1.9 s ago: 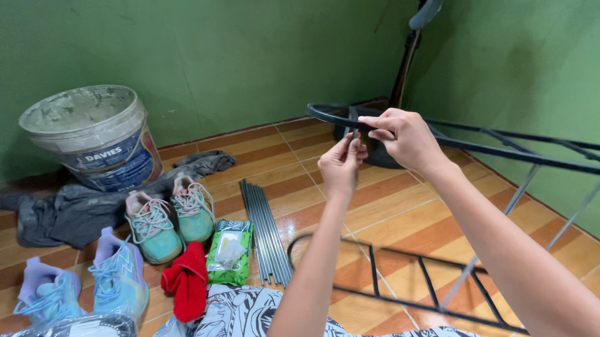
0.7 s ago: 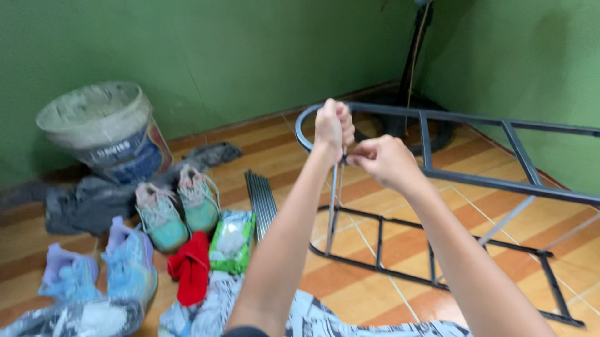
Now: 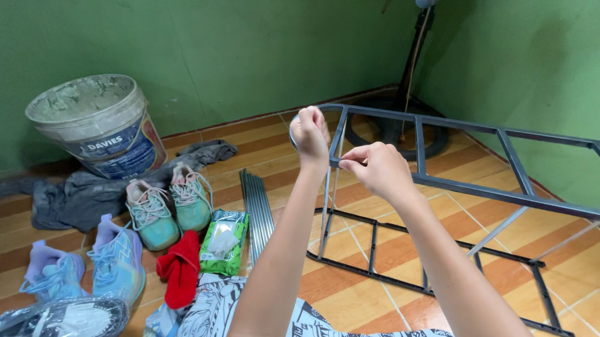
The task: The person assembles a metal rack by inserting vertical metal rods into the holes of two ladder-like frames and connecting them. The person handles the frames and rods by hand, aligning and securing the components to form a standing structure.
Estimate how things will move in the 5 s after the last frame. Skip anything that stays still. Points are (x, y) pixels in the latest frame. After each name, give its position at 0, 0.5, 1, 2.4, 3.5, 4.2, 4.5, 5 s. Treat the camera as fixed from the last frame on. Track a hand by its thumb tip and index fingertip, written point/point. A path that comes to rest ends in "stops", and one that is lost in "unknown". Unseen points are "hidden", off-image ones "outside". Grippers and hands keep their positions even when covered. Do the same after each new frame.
black ladder-frame rack with metal rods: (441, 197) (435, 193) (425, 190) (410, 179) (402, 182) (396, 168) (419, 174) (452, 196)
silver metal rod: hidden hidden hidden (295, 219) (318, 242) (331, 243) (406, 226) (493, 232)
left hand: (309, 108)/(317, 129) (331, 162)/(332, 147) (271, 194)/(270, 191) (324, 296)/(320, 286) (358, 286)/(363, 282) (354, 283)/(356, 280) (391, 275)/(390, 275) (447, 280)/(450, 276)
right hand: (344, 164)/(343, 162) (514, 199)/(527, 196) (469, 210)/(466, 204) (470, 260)/(469, 249) (568, 282)/(586, 285) (545, 214)/(554, 211) outside (476, 257)/(472, 247)

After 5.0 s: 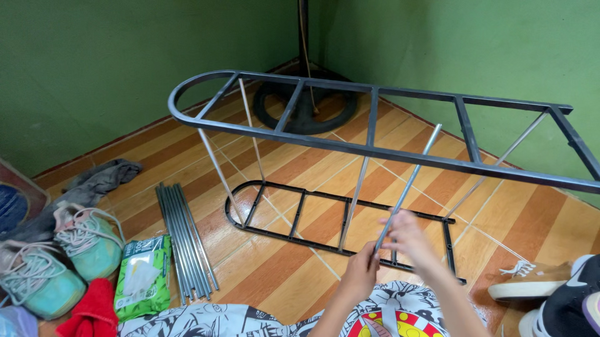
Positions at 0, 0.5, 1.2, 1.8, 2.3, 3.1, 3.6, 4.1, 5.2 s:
black ladder-frame rack with metal rods: (366, 168) (364, 167) (342, 207) (341, 206) (346, 210) (349, 210) (350, 209) (347, 209) (343, 209)
silver metal rod: (405, 195) (383, 191) (359, 181) (352, 184) (353, 187) (355, 185) (357, 184) (349, 185) (346, 187)
left hand: (376, 254)/(378, 248) (355, 212)/(355, 211) (352, 276)/(352, 272) (354, 277)/(355, 274) (358, 281)/(360, 277) (358, 280)/(361, 275) (358, 280)/(360, 276) (357, 280)/(360, 274) (359, 140)/(359, 126)
right hand: (396, 223)/(393, 212) (382, 196)/(378, 197) (350, 194)/(349, 192) (345, 194)/(344, 193) (345, 194)/(345, 193) (346, 193)/(347, 193) (347, 193)/(348, 193) (342, 196)/(343, 195) (343, 200)/(340, 193)

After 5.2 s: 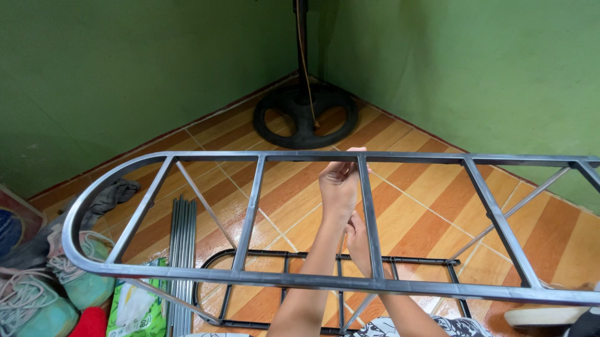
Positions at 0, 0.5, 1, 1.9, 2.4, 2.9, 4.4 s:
black ladder-frame rack with metal rods: (347, 239) (342, 239) (344, 240) (344, 239) (348, 239) (349, 311) (359, 236)
silver metal rod: (349, 211) (348, 210) (349, 211) (350, 212) (350, 213) (350, 266) (349, 210)
left hand: (363, 163)/(363, 149) (357, 165)/(361, 156) (360, 162)/(362, 165) (358, 166)/(357, 157) (360, 179)/(358, 169) (340, 319)/(340, 323) (336, 157)/(338, 148)
right hand: (346, 222)/(343, 214) (345, 226)/(345, 224) (339, 229)/(341, 225) (348, 227)/(345, 221) (367, 288)/(369, 284) (433, 224)/(423, 226) (337, 111)/(337, 131)

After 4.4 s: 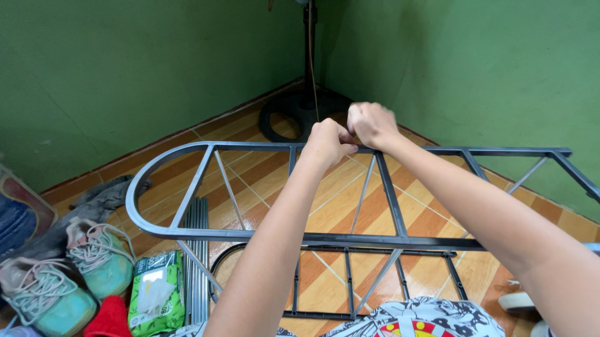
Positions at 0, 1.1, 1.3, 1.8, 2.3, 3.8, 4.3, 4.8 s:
black ladder-frame rack with metal rods: (370, 220) (333, 139) (326, 112) (355, 130) (351, 131) (318, 152) (334, 168) (337, 183)
silver metal rod: (362, 197) (362, 141) (341, 115) (319, 152) (322, 149) (313, 165) (333, 149) (340, 160)
left hand: (352, 149)/(354, 142) (259, 250)/(233, 244) (245, 227)/(216, 206) (244, 237)/(229, 217) (242, 271)/(235, 250) (234, 277)/(243, 281) (273, 273)/(279, 285) (234, 316)/(231, 313)
right hand: (354, 110)/(352, 128) (456, 87)/(448, 93) (513, 92)/(486, 131) (472, 178)/(462, 172) (444, 220)/(453, 211) (444, 192)/(433, 197) (455, 142)/(453, 148) (353, 165)/(365, 166)

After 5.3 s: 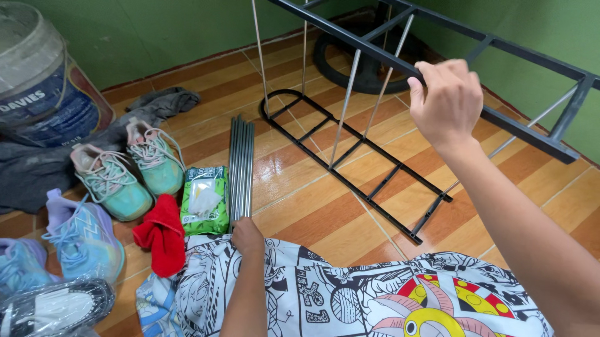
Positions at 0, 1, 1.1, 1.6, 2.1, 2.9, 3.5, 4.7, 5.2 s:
black ladder-frame rack with metal rods: (384, 103) (376, 115) (369, 121) (373, 129) (371, 128) (385, 118) (380, 118) (375, 118) (369, 118)
silver metal rod: (387, 77) (378, 76) (374, 81) (375, 85) (375, 83) (399, 87) (397, 87) (395, 85) (389, 88)
silver metal rod: (249, 173) (268, 200) (279, 177) (332, 189) (386, 201) (438, 218) (444, 218) (439, 221) (436, 226)
left hand: (247, 227)/(246, 226) (325, 233)/(322, 227) (353, 239)/(351, 234) (381, 251)/(379, 249) (380, 255)/(380, 248) (392, 216)/(396, 210) (481, 161)/(476, 151) (451, 146)/(454, 146) (442, 158)/(446, 148)
right hand: (411, 75)/(417, 68) (408, 261)/(400, 239) (405, 269)/(391, 248) (400, 277)/(382, 257) (397, 273)/(382, 256) (465, 192)/(438, 193) (456, 181)/(449, 161) (598, 130)/(563, 131) (455, 100)/(446, 105)

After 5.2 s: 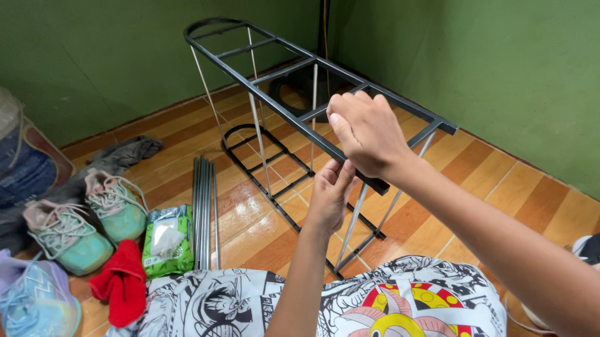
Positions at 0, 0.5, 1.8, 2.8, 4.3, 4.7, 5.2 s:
black ladder-frame rack with metal rods: (305, 140) (306, 139) (311, 131) (339, 137) (387, 142) (404, 146) (382, 141)
silver metal rod: (314, 114) (314, 109) (318, 100) hidden (376, 121) (390, 146) (382, 105)
silver metal rod: (352, 223) (353, 223) (355, 210) (464, 184) (512, 195) (545, 198) (499, 182)
left hand: (353, 166)/(360, 157) (353, 167)/(359, 157) (352, 160)/(358, 160) (316, 81)/(310, 110) (296, 57)/(287, 72) (262, 122)/(258, 149) (263, 121)/(268, 146)
right hand: (336, 119)/(337, 123) (323, 123)/(327, 136) (415, 42)/(421, 38) (455, 128)/(446, 118) (454, 113)/(456, 130) (399, 67)/(405, 104) (287, 73)/(300, 105)

